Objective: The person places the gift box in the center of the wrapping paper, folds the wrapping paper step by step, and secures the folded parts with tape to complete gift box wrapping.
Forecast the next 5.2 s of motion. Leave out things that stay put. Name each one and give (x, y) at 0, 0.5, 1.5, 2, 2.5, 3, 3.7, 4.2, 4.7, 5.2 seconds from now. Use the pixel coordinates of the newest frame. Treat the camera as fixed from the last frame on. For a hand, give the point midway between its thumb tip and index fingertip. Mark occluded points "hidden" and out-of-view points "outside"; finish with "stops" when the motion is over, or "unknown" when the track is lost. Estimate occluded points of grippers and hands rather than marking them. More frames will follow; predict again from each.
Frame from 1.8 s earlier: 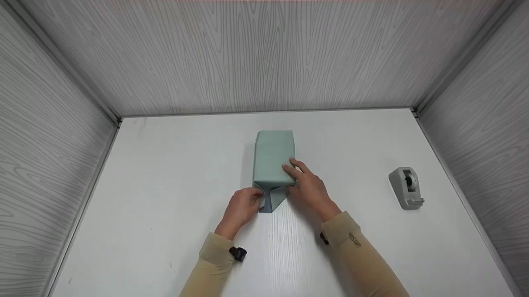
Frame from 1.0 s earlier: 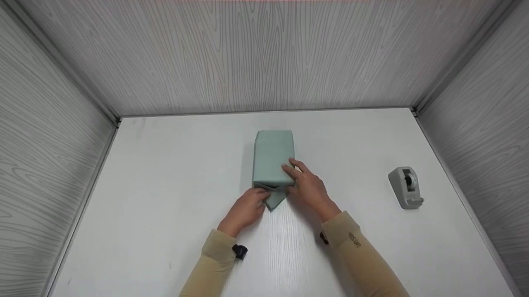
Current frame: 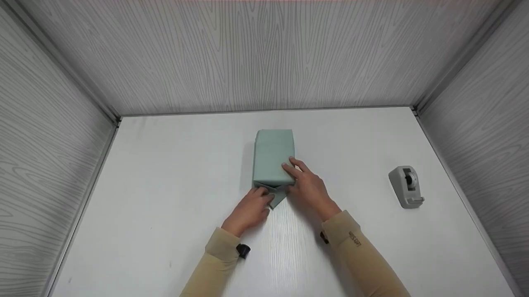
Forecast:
right hand: (282, 172) (281, 172) (284, 168) (281, 194) (279, 203) (279, 205) (281, 207) (290, 185) (285, 175) (281, 177)

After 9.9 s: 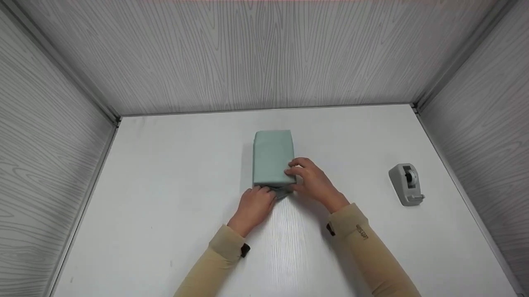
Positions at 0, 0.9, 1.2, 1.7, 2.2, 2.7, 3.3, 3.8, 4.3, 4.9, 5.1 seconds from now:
left hand: (270, 194) (270, 186) (271, 181) (271, 179) (268, 176) (263, 176) (269, 176) stops

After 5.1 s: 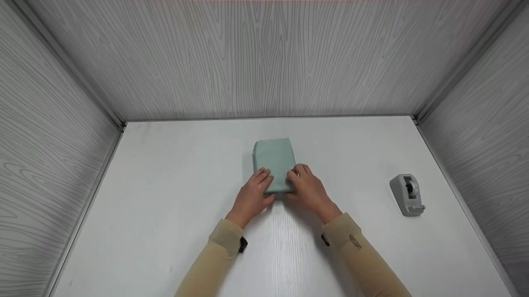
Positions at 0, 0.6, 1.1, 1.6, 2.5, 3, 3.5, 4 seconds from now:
right hand: (284, 183) (311, 181) (388, 180) (415, 191) (415, 197) stops

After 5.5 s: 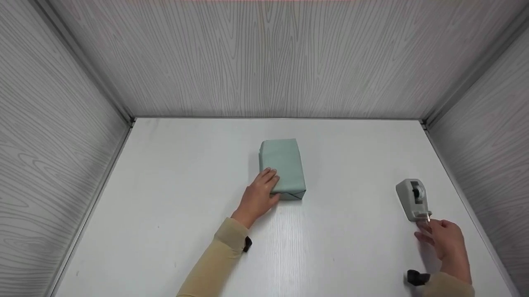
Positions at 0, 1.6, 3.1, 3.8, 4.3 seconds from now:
right hand: (422, 218) (426, 221) (282, 200) (282, 195) (282, 194)

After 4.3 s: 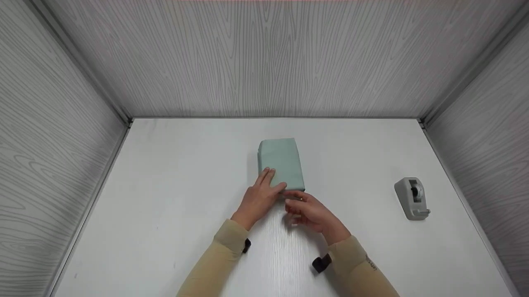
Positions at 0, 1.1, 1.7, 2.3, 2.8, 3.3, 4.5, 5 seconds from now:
left hand: (279, 184) (278, 183) (278, 184) (278, 183) (277, 184) (271, 170) (264, 171) (266, 177)
right hand: (281, 194) (284, 195) (284, 197) (286, 198) (304, 184) (298, 162) (305, 173) (306, 182)

